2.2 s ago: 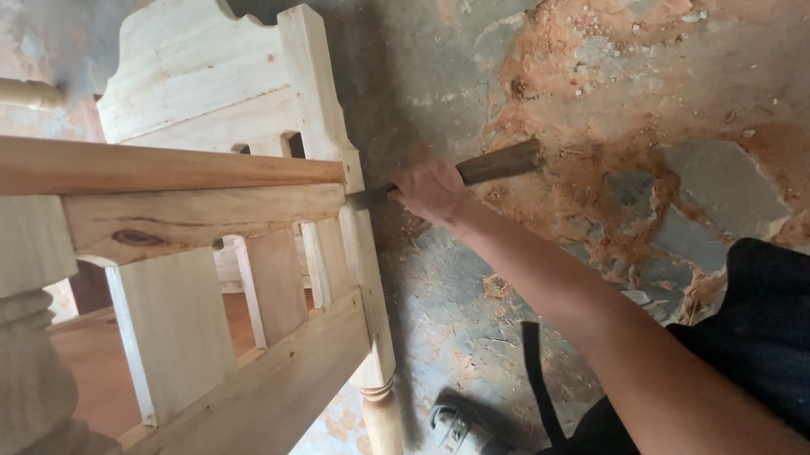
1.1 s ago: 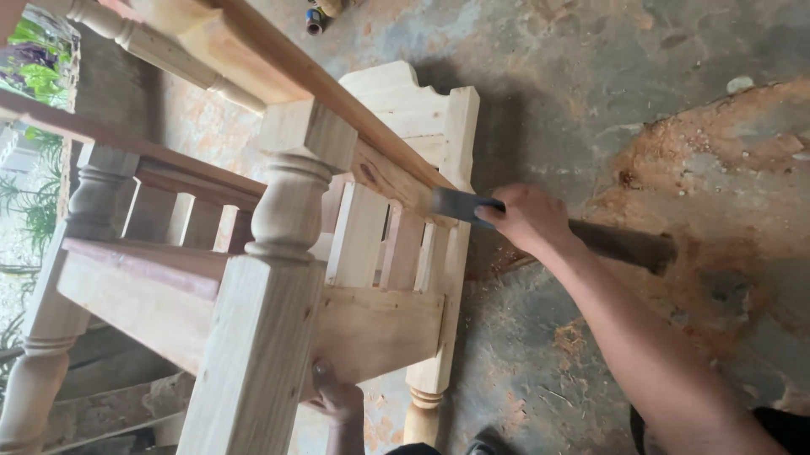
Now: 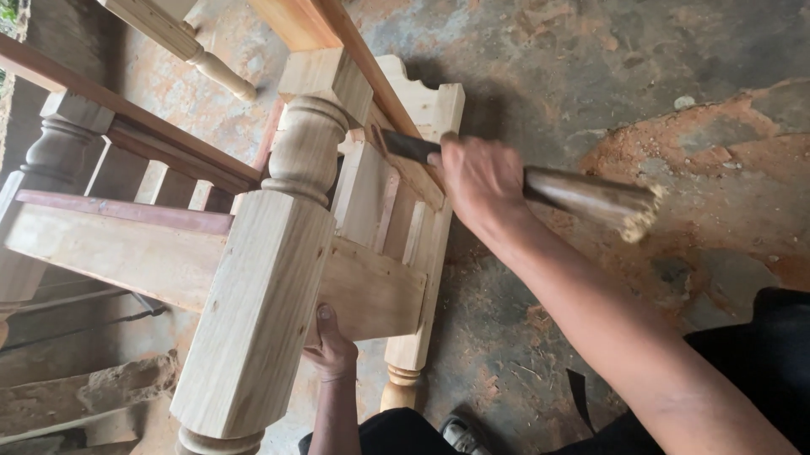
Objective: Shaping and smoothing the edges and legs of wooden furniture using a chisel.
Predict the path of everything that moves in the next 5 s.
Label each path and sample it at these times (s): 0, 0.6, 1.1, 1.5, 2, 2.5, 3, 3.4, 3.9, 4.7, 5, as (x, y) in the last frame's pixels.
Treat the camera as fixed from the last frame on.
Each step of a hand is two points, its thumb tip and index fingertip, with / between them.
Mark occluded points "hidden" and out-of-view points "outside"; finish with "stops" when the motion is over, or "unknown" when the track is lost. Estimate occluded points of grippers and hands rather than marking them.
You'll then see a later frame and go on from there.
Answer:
wide chisel with wooden handle: (516, 178) (521, 187) (515, 260) (498, 291) (486, 315) (493, 293) (494, 299) (495, 291) (528, 260) (498, 311) (528, 307)
left hand: (325, 307)/(326, 302) (325, 308)/(319, 297) (326, 307)/(320, 296) (330, 296)/(328, 284) (340, 289)/(336, 275) (318, 338)/(316, 282) (318, 337)/(324, 280) (317, 326)/(321, 277) (305, 335)/(309, 281) (296, 349)/(289, 281) (291, 354)/(284, 288)
right hand: (434, 154)/(457, 158) (439, 168)/(463, 171) (417, 244)/(442, 243) (398, 273)/(426, 272) (384, 283)/(409, 290) (398, 270)/(428, 277) (386, 288)/(412, 286) (394, 267)/(420, 271) (429, 237)/(457, 231) (408, 283)/(435, 284) (445, 291)/(460, 288)

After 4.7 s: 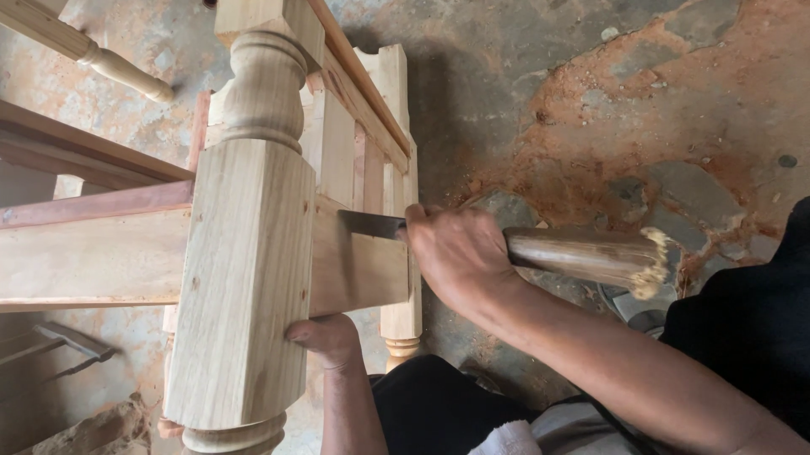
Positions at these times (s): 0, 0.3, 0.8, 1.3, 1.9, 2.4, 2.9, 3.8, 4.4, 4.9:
wide chisel with wooden handle: (501, 244) (525, 239) (495, 248) (522, 257) (491, 261) (502, 254) (495, 257) (505, 245) (492, 265) (490, 248)
left hand: (292, 336)/(264, 270) (287, 344)/(259, 279) (284, 354)/(254, 292) (273, 357)/(239, 329) (273, 358)/(232, 325) (274, 352)/(234, 323) (274, 364)/(233, 335) (289, 340)/(251, 305) (296, 331)/(258, 305) (294, 327)/(261, 298)
right hand: (402, 237)/(430, 233) (437, 243)/(451, 238) (423, 246)/(443, 242) (456, 253)/(474, 249) (436, 260)/(458, 255) (443, 252)/(464, 252) (438, 258)/(457, 252) (435, 240)/(458, 241) (443, 254)/(442, 253) (434, 232)/(445, 236)

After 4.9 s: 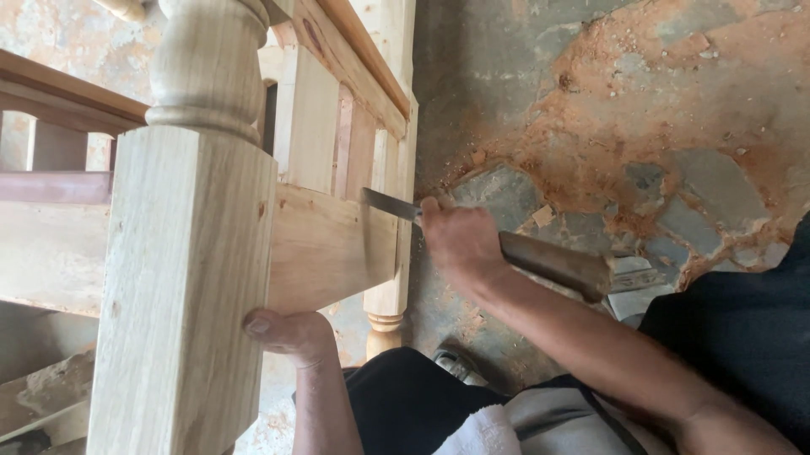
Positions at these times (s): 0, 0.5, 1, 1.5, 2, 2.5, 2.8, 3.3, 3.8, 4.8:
wide chisel with wooden handle: (486, 240) (502, 246) (492, 245) (510, 225) (494, 235) (517, 228) (485, 233) (483, 153) (604, 42) outside
left hand: (259, 321)/(229, 277) (254, 322)/(243, 263) (262, 326)/(238, 265) (254, 325)/(229, 254) (258, 320)/(233, 254) (256, 315)/(244, 268) (252, 312)/(264, 294) (251, 312)/(231, 281) (390, 324)/(339, 312) (371, 162)/(329, 93)
right hand: (426, 216)/(438, 222) (425, 231)/(442, 232) (412, 231)/(429, 227) (430, 225)/(449, 223) (404, 227)/(431, 226) (428, 220)/(452, 220) (400, 235)/(425, 233) (427, 134)/(431, 137) outside outside

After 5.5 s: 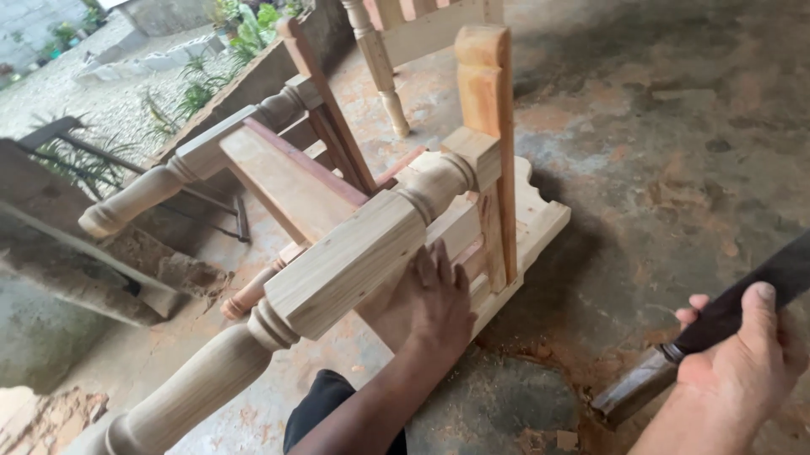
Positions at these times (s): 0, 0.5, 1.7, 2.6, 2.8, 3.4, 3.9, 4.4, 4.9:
wide chisel with wooden handle: (709, 326) (718, 326) (653, 320) (597, 293) (598, 291) (568, 301) (517, 339) (466, 389) (485, 393)
left hand: (476, 312)/(459, 257) (520, 283)/(511, 248) (423, 239)/(421, 172) (491, 243)/(461, 196) (501, 242)/(483, 191) (475, 330)/(478, 282) (338, 306)/(347, 234) (384, 262)/(394, 196) (246, 358)/(257, 280)
right hand: (761, 288)/(752, 292) (782, 291)/(775, 291) (666, 268)/(655, 275) (607, 253)/(598, 255) (610, 250)/(601, 253) (571, 259)/(567, 263) (521, 290)/(519, 293) (474, 332)/(473, 337) (486, 338)/(481, 344)

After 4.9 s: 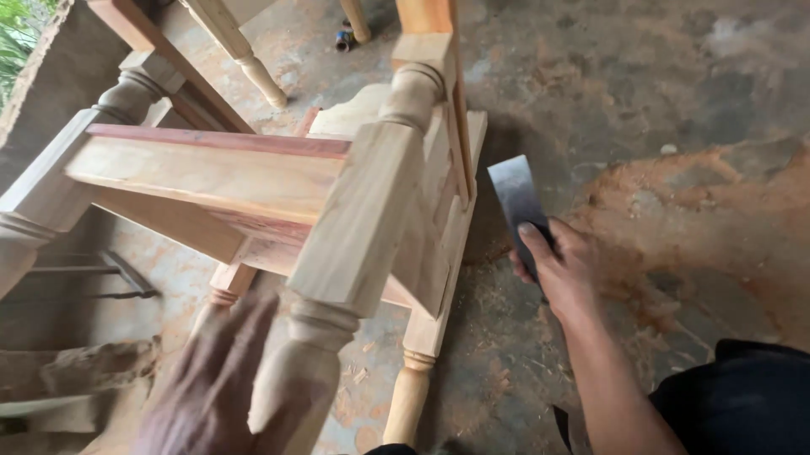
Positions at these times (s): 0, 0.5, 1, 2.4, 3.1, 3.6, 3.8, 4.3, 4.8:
wide chisel with wooden handle: (548, 276) (592, 250) (574, 277) (575, 293) (571, 334) (570, 322) (575, 340) (565, 311) (573, 299)
left hand: (336, 359)/(301, 266) (425, 205)/(436, 145) (353, 395)/(368, 348) (330, 324)/(320, 287) (331, 328)/(331, 308) (329, 324)/(326, 295) (330, 322)/(328, 295) (325, 323)/(323, 294) (332, 317)/(318, 284)
right hand: (526, 227)/(520, 236) (579, 210)/(571, 223) (532, 243)/(529, 247) (480, 255)/(501, 258) (468, 310)/(484, 301) (484, 274)/(491, 260) (479, 299)/(487, 278) (480, 273)/(491, 261) (475, 268)/(494, 266)

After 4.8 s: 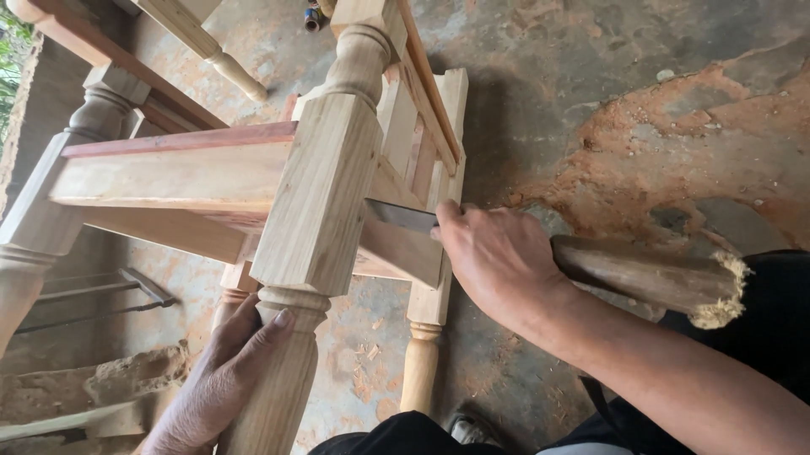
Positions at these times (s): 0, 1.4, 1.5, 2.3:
wide chisel with wooden handle: (544, 253) (536, 187) (534, 187) (529, 237)
left hand: (291, 307)/(285, 276) (285, 306)/(284, 277) (285, 308)/(282, 279) (279, 317)/(274, 289)
right hand: (439, 236)/(460, 231) (455, 165)/(461, 167) (459, 164)/(459, 162) (440, 221)/(448, 208)

